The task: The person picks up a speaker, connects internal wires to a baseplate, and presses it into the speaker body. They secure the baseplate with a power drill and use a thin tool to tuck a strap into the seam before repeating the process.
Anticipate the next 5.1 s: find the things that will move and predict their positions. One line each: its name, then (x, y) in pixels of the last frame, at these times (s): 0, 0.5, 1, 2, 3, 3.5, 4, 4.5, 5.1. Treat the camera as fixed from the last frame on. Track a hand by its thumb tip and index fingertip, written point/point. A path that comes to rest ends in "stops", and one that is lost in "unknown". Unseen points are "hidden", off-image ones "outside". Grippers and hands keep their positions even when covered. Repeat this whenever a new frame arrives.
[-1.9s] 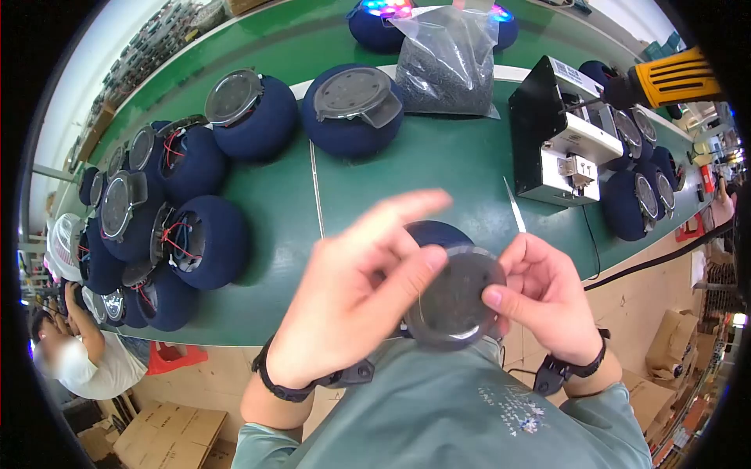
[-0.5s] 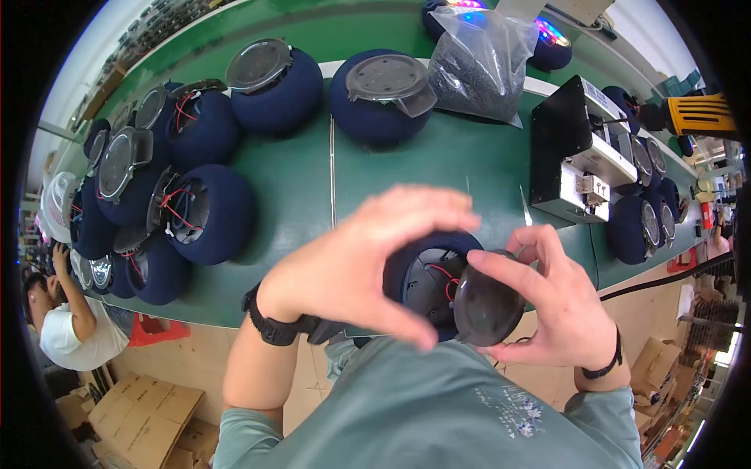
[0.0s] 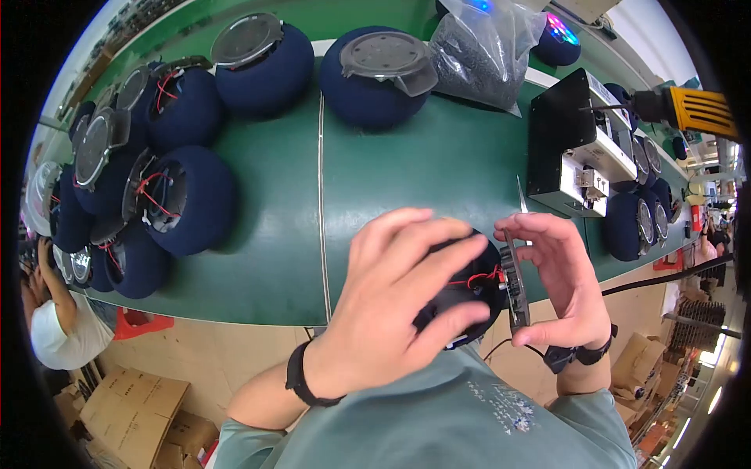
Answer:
navy fabric speaker body: (460, 287) (465, 287) (461, 287) (430, 268) (428, 267) (435, 261) (429, 258) (434, 252) (435, 256)
round dark plastic baseplate: (514, 285) (511, 290) (507, 297) (500, 283) (503, 287) (486, 295) (471, 304) (470, 301) (467, 295)
left hand: (475, 315)/(474, 231) (481, 292)/(491, 276) (471, 306)/(479, 297) (413, 345)/(432, 328) (395, 327)/(411, 314) (407, 320)/(409, 301) (398, 305)/(413, 274) (399, 306)/(413, 279) (408, 315)/(410, 282)
right hand: (512, 351)/(519, 222) (501, 362)/(526, 258) (508, 372)/(525, 258) (502, 356)/(508, 264) (497, 361)/(512, 267) (474, 365)/(493, 282) (467, 361)/(463, 300) (465, 358)/(463, 297) (469, 350)/(460, 294)

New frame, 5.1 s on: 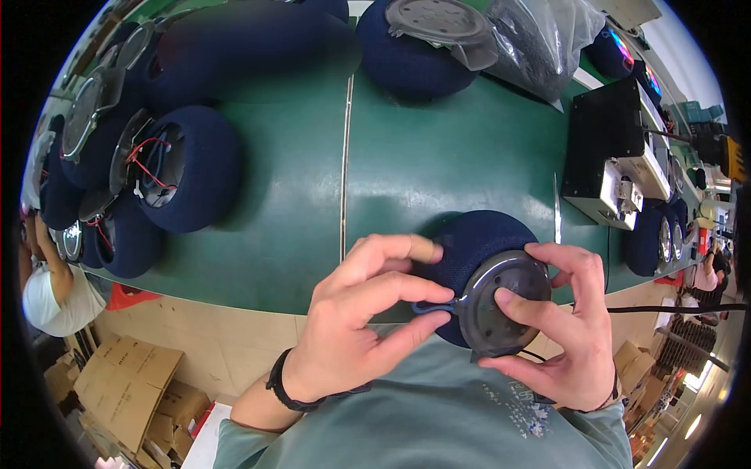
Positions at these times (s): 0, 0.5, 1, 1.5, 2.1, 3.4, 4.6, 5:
navy fabric speaker body: (479, 258) (480, 256) (484, 252) (489, 258) (499, 258) (496, 256) (522, 271) (518, 264)
round dark plastic baseplate: (505, 304) (500, 299) (503, 292) (503, 294) (507, 292) (506, 290) (515, 292) (516, 288)
left hand: (441, 320)/(450, 287) (479, 348)/(495, 249) (476, 348)/(503, 251) (439, 317)/(443, 287) (496, 355)/(517, 239) (495, 341)/(511, 245) (476, 350)/(508, 245) (490, 347)/(513, 246)
right hand: (497, 361)/(502, 304) (487, 359)/(496, 300) (492, 354)/(516, 244) (493, 353)/(515, 244) (500, 349)/(519, 243) (508, 359)/(527, 239) (729, 217)/(724, 197) (728, 195)/(715, 169)

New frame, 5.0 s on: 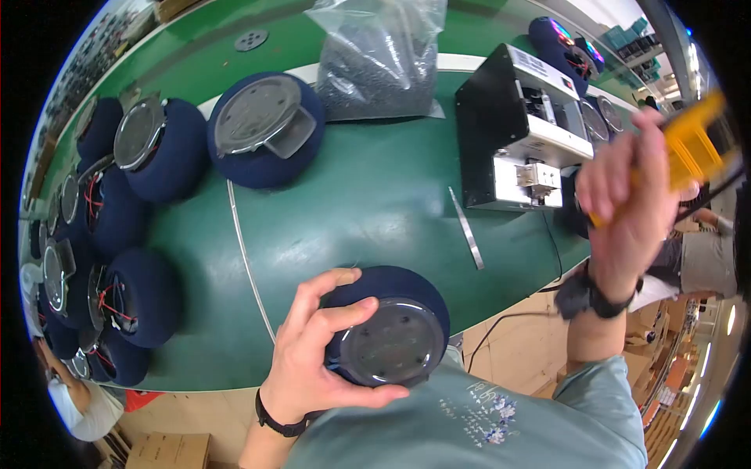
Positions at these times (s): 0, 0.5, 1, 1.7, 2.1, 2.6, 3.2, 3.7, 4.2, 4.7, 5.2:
yellow electric screwdriver: (669, 158) (540, 394) outside (689, 170) (675, 151) outside outside (712, 202) (656, 70) stops
navy speaker with loose baseplate: (100, 127) (100, 127) (100, 127) (100, 127) (100, 127) (100, 127) (100, 127) (100, 127) (170, 66) (181, 60) (123, 13)
left hand: (402, 387)/(376, 304) (397, 390)/(376, 306) (396, 385)/(373, 306) (401, 386)/(376, 306) (401, 390)/(375, 303) (395, 381)/(374, 304) (387, 381)/(366, 307) (340, 425)/(278, 307) (165, 57)/(138, 53) (179, 86)/(167, 70) unknown
right hand: (658, 133)/(628, 107) (540, 446)/(632, 355) outside/(539, 444) (683, 142)/(665, 117) (643, 119)/(635, 115) outside outside (717, 183)/(697, 126) (607, 297)/(599, 290) (476, 261)/(484, 269) (483, 254)/(493, 251)

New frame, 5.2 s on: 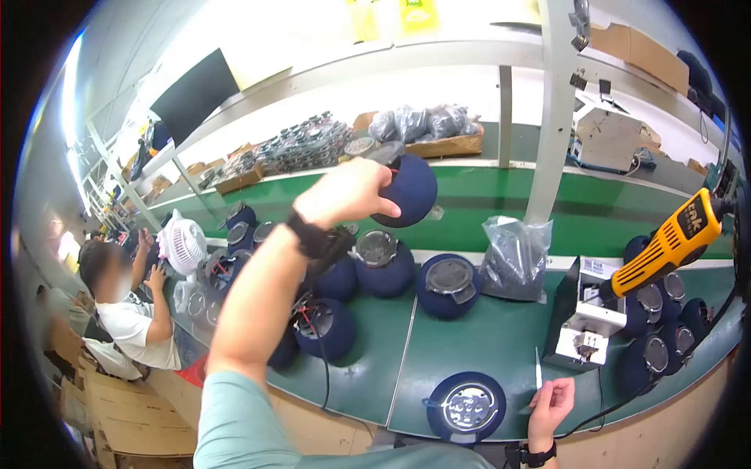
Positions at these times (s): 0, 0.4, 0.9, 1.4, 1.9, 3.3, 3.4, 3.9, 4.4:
navy fabric speaker body: (466, 407) (464, 403) (462, 392) (463, 402) (464, 397) (467, 404) stops
round dark plastic baseplate: (469, 407) (467, 404) (463, 389) (465, 376) (466, 370) stops
thin metal tweezers: (539, 371) (539, 371) (539, 371) (537, 364) (549, 378) (506, 418) (505, 419) (501, 419) (495, 399)
navy speaker with loose baseplate: (402, 189) (391, 325) (387, 308) stops
left hand: (394, 214)/(374, 195) (376, 353)/(378, 334) (452, 432)/(462, 361) (448, 430)/(467, 369) (451, 426)/(470, 365) (455, 429)/(479, 371) stops
right hand: (541, 386)/(549, 387) (458, 447)/(487, 375) (608, 308)/(650, 280) (541, 376)/(548, 374) (529, 375)/(530, 365) (482, 416)/(478, 403) (483, 416)/(477, 401) (479, 415)/(475, 400) (501, 403)/(497, 399)

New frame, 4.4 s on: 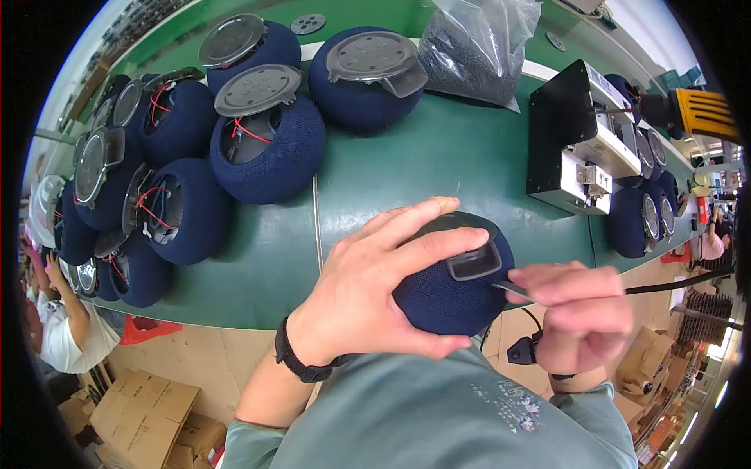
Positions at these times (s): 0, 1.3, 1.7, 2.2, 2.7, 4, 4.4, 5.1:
navy fabric speaker body: (453, 285) (440, 256) (441, 254) (450, 259) (447, 261) (441, 256) stops
round dark plastic baseplate: (458, 238) (439, 269) stops
yellow electric screwdriver: (699, 113) (699, 113) (699, 113) (721, 133) (720, 197) (638, 265) (582, 279) (693, 290)
thin metal tweezers: (522, 293) (521, 221) stops
left hand: (446, 332)/(476, 236) (427, 332)/(458, 307) (445, 325)/(438, 225) (447, 324)/(433, 223) (437, 328)/(428, 222) (441, 327)/(436, 226) (438, 323)/(437, 222) (444, 326)/(425, 219)
right hand: (554, 316)/(550, 311) (454, 331)/(471, 302) (463, 314)/(477, 219) unknown

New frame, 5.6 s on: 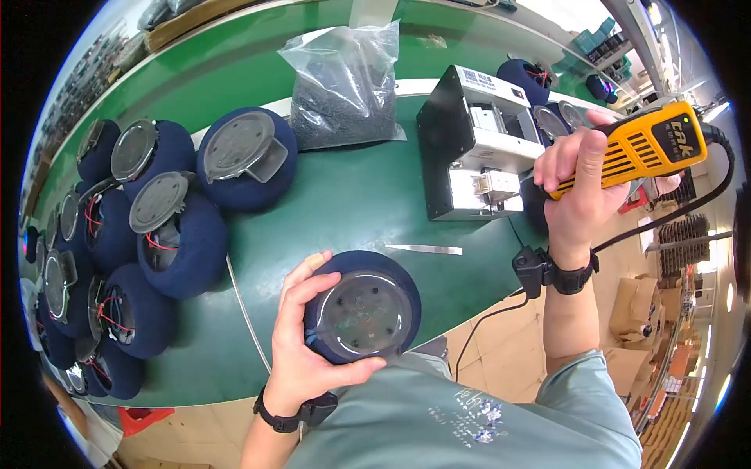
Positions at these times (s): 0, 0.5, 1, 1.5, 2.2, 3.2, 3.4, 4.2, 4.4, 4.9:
navy fabric speaker body: (363, 305) (357, 305) (351, 306) (343, 307) (348, 327) (367, 349) (368, 347) (336, 314) (335, 313) (329, 313)
round dark plastic baseplate: (364, 314) (363, 315) (363, 315) (356, 318) (363, 325) (357, 315) (361, 314) (335, 321) stops
yellow electric screwdriver: (628, 150) (570, 154) (231, 381) (112, 412) (631, 202) (581, 50) stops
left hand: (381, 363)/(337, 276) (379, 364)/(339, 276) (376, 360)/(335, 275) (373, 361)/(332, 278) (368, 389)/(340, 294) (375, 389)/(355, 290) (374, 390)/(359, 298) (351, 362)/(323, 299) stops
right hand: (594, 131)/(583, 108) (581, 143)/(569, 110) outside outside/(282, 468) (637, 152)/(621, 111) (392, 390)/(362, 317) (388, 385)/(363, 324) (339, 331)/(331, 257) (334, 329)/(327, 258) (333, 325)/(327, 259)

